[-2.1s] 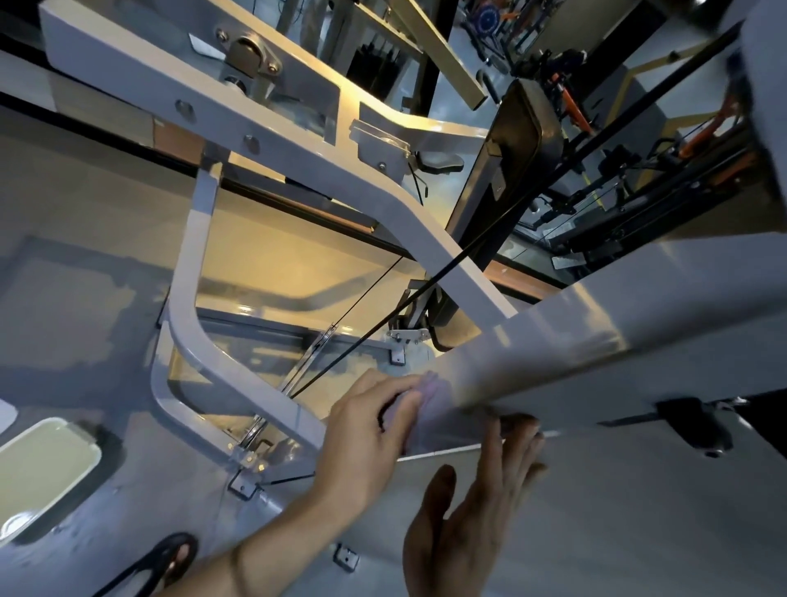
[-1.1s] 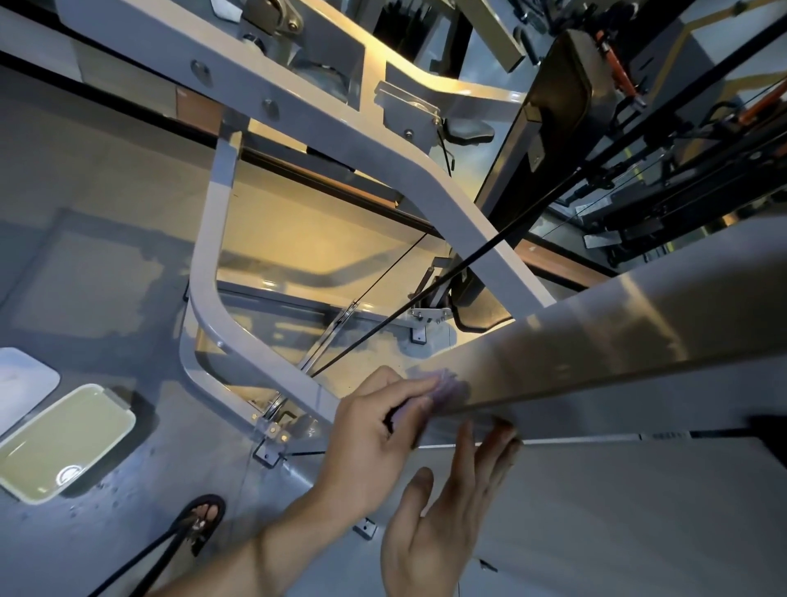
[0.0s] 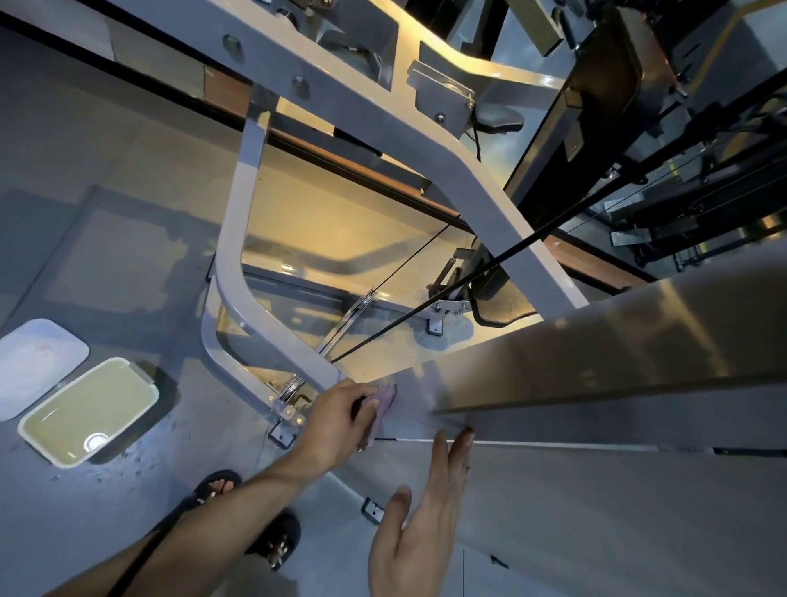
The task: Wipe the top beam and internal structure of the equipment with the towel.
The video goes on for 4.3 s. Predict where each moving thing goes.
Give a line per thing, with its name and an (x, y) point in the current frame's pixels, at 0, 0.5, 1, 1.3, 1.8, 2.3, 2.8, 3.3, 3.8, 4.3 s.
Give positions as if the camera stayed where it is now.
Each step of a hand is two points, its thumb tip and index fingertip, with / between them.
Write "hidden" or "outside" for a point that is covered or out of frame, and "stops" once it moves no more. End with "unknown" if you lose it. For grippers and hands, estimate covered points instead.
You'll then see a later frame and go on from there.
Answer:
small purple towel: (381, 406) (358, 383) (351, 382) (281, 320) (379, 375) (389, 370) (399, 365) (461, 347) (538, 328) (622, 307)
left hand: (377, 398)/(385, 398) (355, 376)/(354, 390) (345, 388)/(347, 386) (276, 318)/(278, 318) (370, 370)/(369, 371) (397, 366)/(383, 375) (402, 357)/(399, 367) (460, 342)/(462, 347) (542, 323)/(549, 320) (624, 285)/(641, 281)
right hand: (410, 492)/(448, 427) (409, 487)/(443, 429) (399, 484)/(437, 426) (403, 482)/(442, 428) (397, 480)/(437, 426) (398, 485)/(437, 427) (400, 488)/(437, 428) (411, 493)/(460, 431) (556, 467)/(584, 424) (638, 462)/(691, 428)

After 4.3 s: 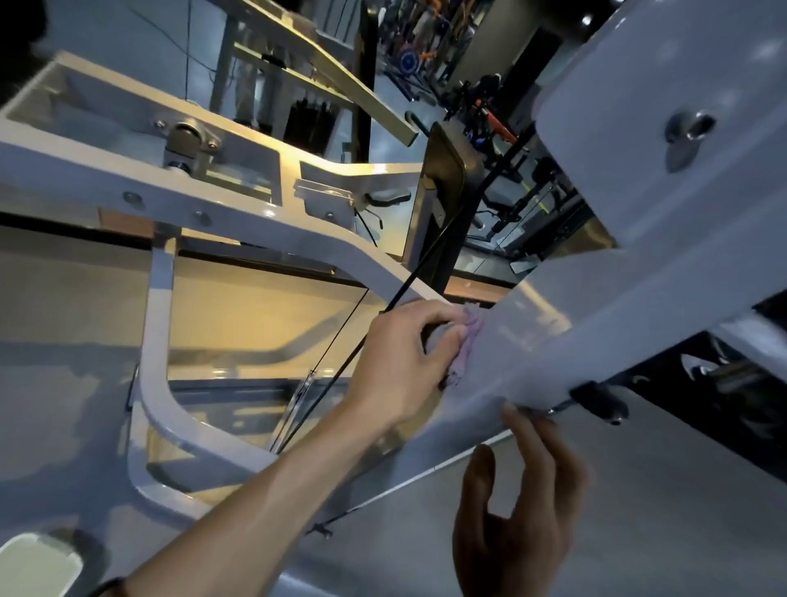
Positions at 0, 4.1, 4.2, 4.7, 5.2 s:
small purple towel: (462, 342) outside outside outside outside
left hand: (459, 327)/(468, 322) outside outside outside outside
right hand: (492, 446)/(511, 412) outside outside outside outside

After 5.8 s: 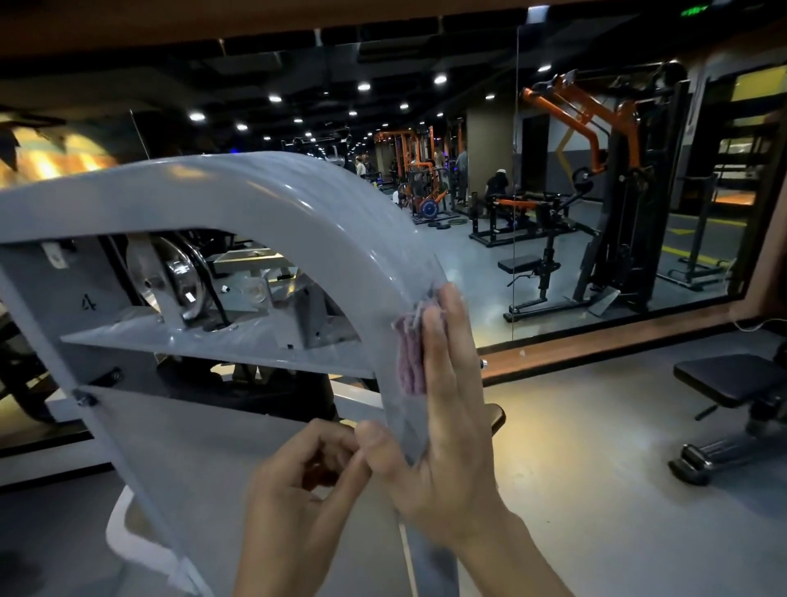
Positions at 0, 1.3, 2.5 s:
small purple towel: (413, 350) (416, 409) (449, 418)
right hand: (363, 399)/(440, 286) (374, 449)/(374, 381) (383, 478)/(440, 391)

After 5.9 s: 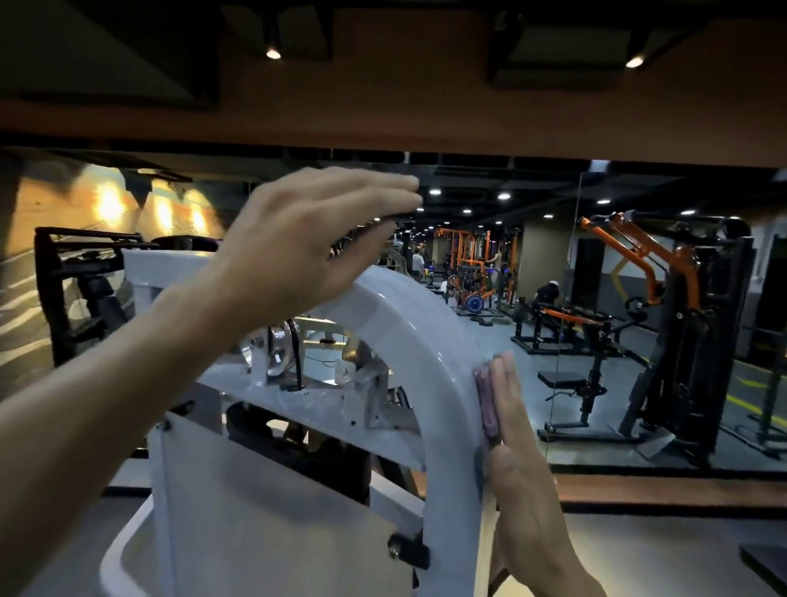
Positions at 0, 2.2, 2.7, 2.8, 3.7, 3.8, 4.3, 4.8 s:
small purple towel: (488, 400) (459, 326) (467, 360) (449, 337) (434, 373) (429, 363) (414, 344) (380, 305)
left hand: (390, 219)/(414, 191) (397, 221)/(428, 202) (305, 326)/(327, 281) (314, 347)/(335, 305) (328, 355)/(343, 319) (325, 352)/(342, 318) (322, 350)/(340, 318) (257, 348)/(296, 336)
right hand: (573, 443)/(551, 362) (412, 343)/(408, 308) (471, 385)/(454, 324) (465, 376)/(440, 301) (430, 435)/(428, 336) (428, 423)/(425, 327) (410, 406)/(411, 313) (353, 382)/(366, 298)

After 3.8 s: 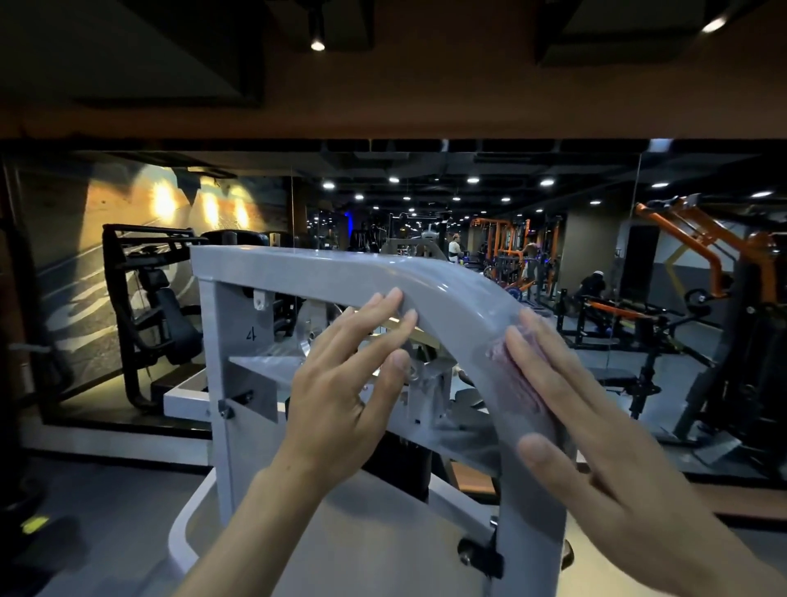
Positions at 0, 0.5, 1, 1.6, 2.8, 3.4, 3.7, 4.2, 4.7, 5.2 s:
small purple towel: (519, 367) (501, 346) (457, 302) (459, 315) (485, 344) (471, 322) (392, 290) (411, 307) (291, 260) (372, 305)
left hand: (396, 350)/(411, 315) (393, 349)/(409, 315) (330, 345)/(364, 333) (322, 363)/(357, 354) (337, 379)/(357, 361) (313, 390)/(337, 370) (273, 372)/(296, 355) (267, 363)/(292, 346) (242, 351)/(263, 336) (236, 340)/(258, 326)
right hand: (522, 432)/(511, 327) (502, 413)/(495, 312) (430, 383)/(439, 295) (444, 392)/(419, 318) (465, 419)/(443, 347) (460, 401)/(429, 331) (384, 364)/(360, 302) (409, 362)/(381, 308) (287, 318)/(278, 267) (373, 354)/(353, 304)

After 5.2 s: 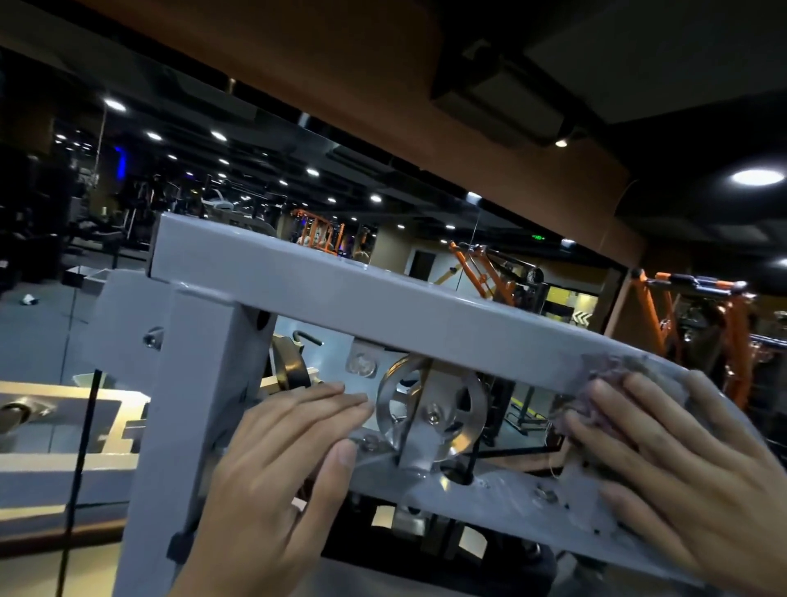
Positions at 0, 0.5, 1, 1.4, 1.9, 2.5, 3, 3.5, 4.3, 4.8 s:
small purple towel: (617, 404) (385, 300) (490, 339) (277, 267) (204, 245) (172, 244) (246, 300) (357, 302) (201, 245) (156, 231)
left hand: (341, 439)/(369, 408) (265, 449)/(296, 411) (242, 449)/(274, 406) (250, 457)/(283, 417) (177, 476)/(219, 448) (139, 460)/(191, 438) (123, 465)/(174, 428) (193, 529)/(245, 483) (90, 351)/(109, 304) (154, 287)/(98, 232)
right hand: (604, 464)/(570, 393) (370, 394)/(338, 313) (467, 419)/(441, 335) (265, 375)/(236, 279) (183, 344)/(159, 249) (158, 347)/(139, 245) (237, 399)/(209, 300) (341, 395)/(325, 296) (182, 337)/(165, 234) (221, 295)/(137, 199)

